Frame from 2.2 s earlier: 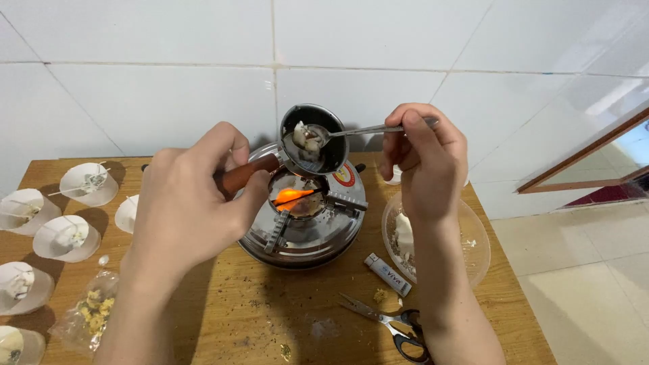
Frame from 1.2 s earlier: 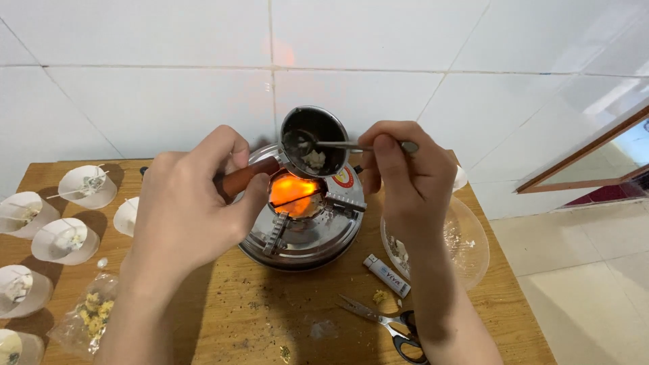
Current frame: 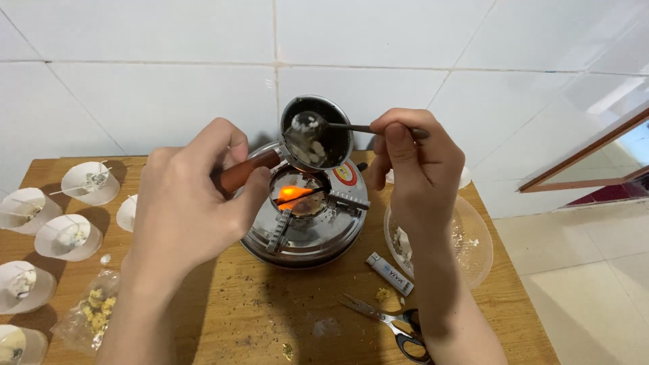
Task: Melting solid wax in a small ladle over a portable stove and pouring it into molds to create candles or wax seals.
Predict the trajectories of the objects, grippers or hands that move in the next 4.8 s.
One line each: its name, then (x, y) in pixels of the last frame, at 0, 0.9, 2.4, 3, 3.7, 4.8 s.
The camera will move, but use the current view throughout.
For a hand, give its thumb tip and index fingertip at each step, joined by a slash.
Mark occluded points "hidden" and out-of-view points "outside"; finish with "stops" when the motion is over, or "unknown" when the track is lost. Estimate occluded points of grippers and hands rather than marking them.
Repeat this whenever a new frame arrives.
metal spoon: (358, 128) (360, 145) (353, 133) (376, 113) (372, 122) (356, 149)
right hand: (395, 123)/(377, 130) (390, 134)/(379, 150) (394, 118)/(377, 132) (430, 114)/(407, 127) (417, 126)/(396, 137) (389, 128)/(373, 151)

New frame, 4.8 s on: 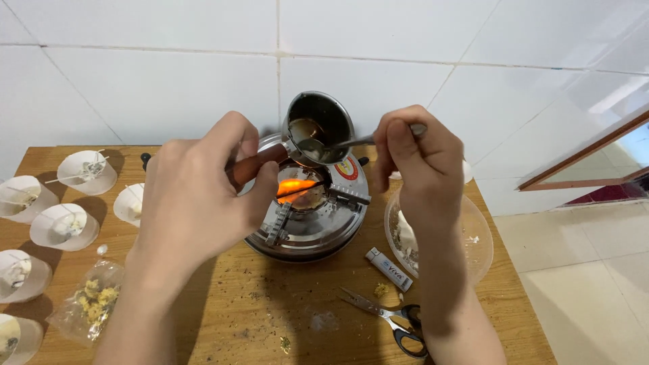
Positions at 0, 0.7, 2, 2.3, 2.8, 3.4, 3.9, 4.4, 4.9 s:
metal spoon: (361, 141) (384, 111) (366, 126) (361, 145) (374, 121) (362, 122) (371, 124) (365, 139) (374, 131)
right hand: (395, 120)/(378, 143) (442, 104)/(418, 120) (392, 122)/(375, 137) (393, 129)/(375, 147) (425, 105)/(405, 119) (401, 118)/(380, 126) (406, 114)/(387, 129) (403, 113)/(387, 139) (428, 113)/(408, 131)

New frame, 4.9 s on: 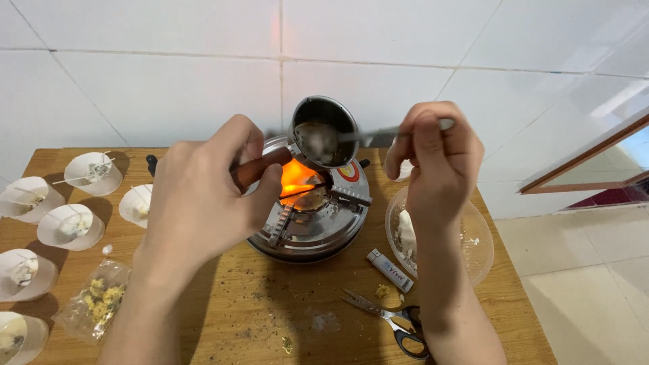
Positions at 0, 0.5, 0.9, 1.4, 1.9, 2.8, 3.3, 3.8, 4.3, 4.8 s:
metal spoon: (375, 133) (368, 123) (370, 131) (370, 125) (373, 135) (372, 144) (384, 122) (383, 135) (382, 147) (378, 142)
left hand: (267, 170)/(247, 170) (268, 171)/(241, 171) (269, 168)/(241, 170) (273, 170)/(247, 169) (276, 170)/(258, 163) (279, 172)/(260, 163) stops
right hand: (427, 116)/(408, 133) (396, 127)/(381, 137) (414, 120)/(395, 133) (398, 119)/(384, 128) (403, 116)/(391, 137) (407, 118)/(384, 138) (425, 114)/(401, 126) (413, 116)/(396, 136) (414, 120)/(395, 145) (408, 123)/(390, 143)

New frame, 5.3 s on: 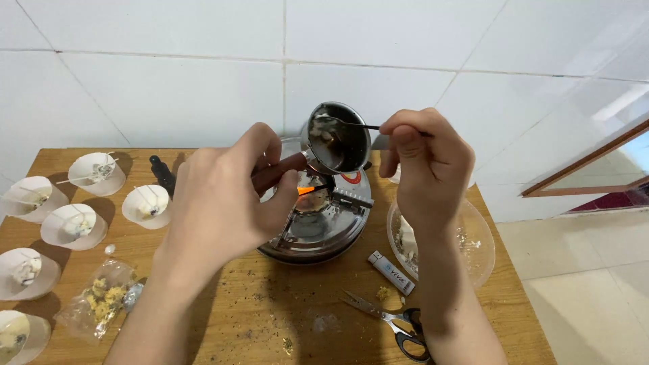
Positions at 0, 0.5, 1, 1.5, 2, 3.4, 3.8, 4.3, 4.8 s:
metal spoon: (371, 127) (368, 129) (376, 125) (384, 148) (370, 147) (391, 135) (385, 150) (379, 141) (367, 159)
right hand: (405, 122)/(385, 134) (397, 123)/(382, 132) (411, 123)/(391, 134) (424, 123)/(406, 144) (401, 129)/(382, 144) (430, 115)/(409, 140) (414, 123)/(401, 152) (404, 128)/(389, 145) (393, 140)/(382, 168)

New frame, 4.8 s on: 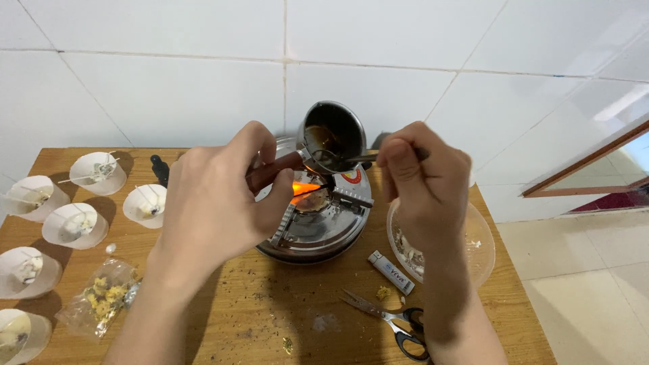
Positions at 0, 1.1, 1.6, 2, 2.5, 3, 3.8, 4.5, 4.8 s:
metal spoon: (367, 158) (410, 125) (398, 136) (389, 145) (394, 134) (399, 135) (405, 137) (390, 139) (379, 141)
right hand: (393, 140)/(382, 168) (480, 121)/(448, 138) (449, 127)/(428, 143) (433, 111)/(413, 144) (451, 106)/(429, 133) (456, 108)/(430, 135) (462, 117)/(434, 140) (426, 122)/(408, 145) (421, 110)/(406, 137)

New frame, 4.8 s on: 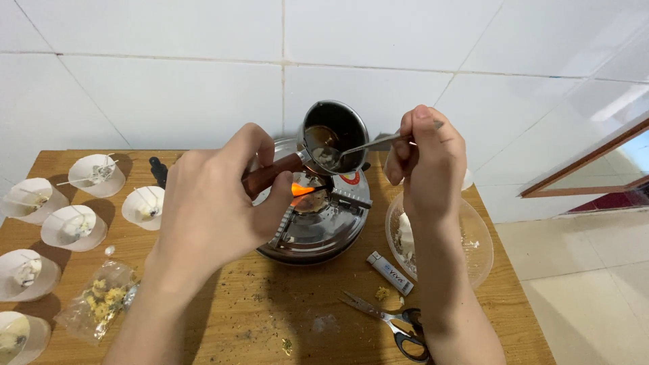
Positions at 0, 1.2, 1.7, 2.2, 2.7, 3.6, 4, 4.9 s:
small steel ladle with wooden handle: (331, 140) (321, 140) (306, 151) (309, 156) (309, 151) (309, 152) (305, 137) (302, 136)
metal spoon: (377, 142) (363, 147) (342, 149) (343, 156) (345, 147) (352, 142) (351, 147) (363, 120)
left hand: (280, 177)/(262, 170) (267, 167)/(249, 166) (252, 161)/(230, 161) (253, 165)/(233, 164) (254, 163)/(231, 162) (240, 169)/(231, 164) stops
right hand: (419, 112)/(404, 138) (387, 118)/(378, 149) (361, 125)/(357, 151) (359, 131)/(357, 159) (369, 125)/(361, 151) (372, 129)/(364, 144) (383, 119)/(371, 148) (417, 110)/(397, 131)

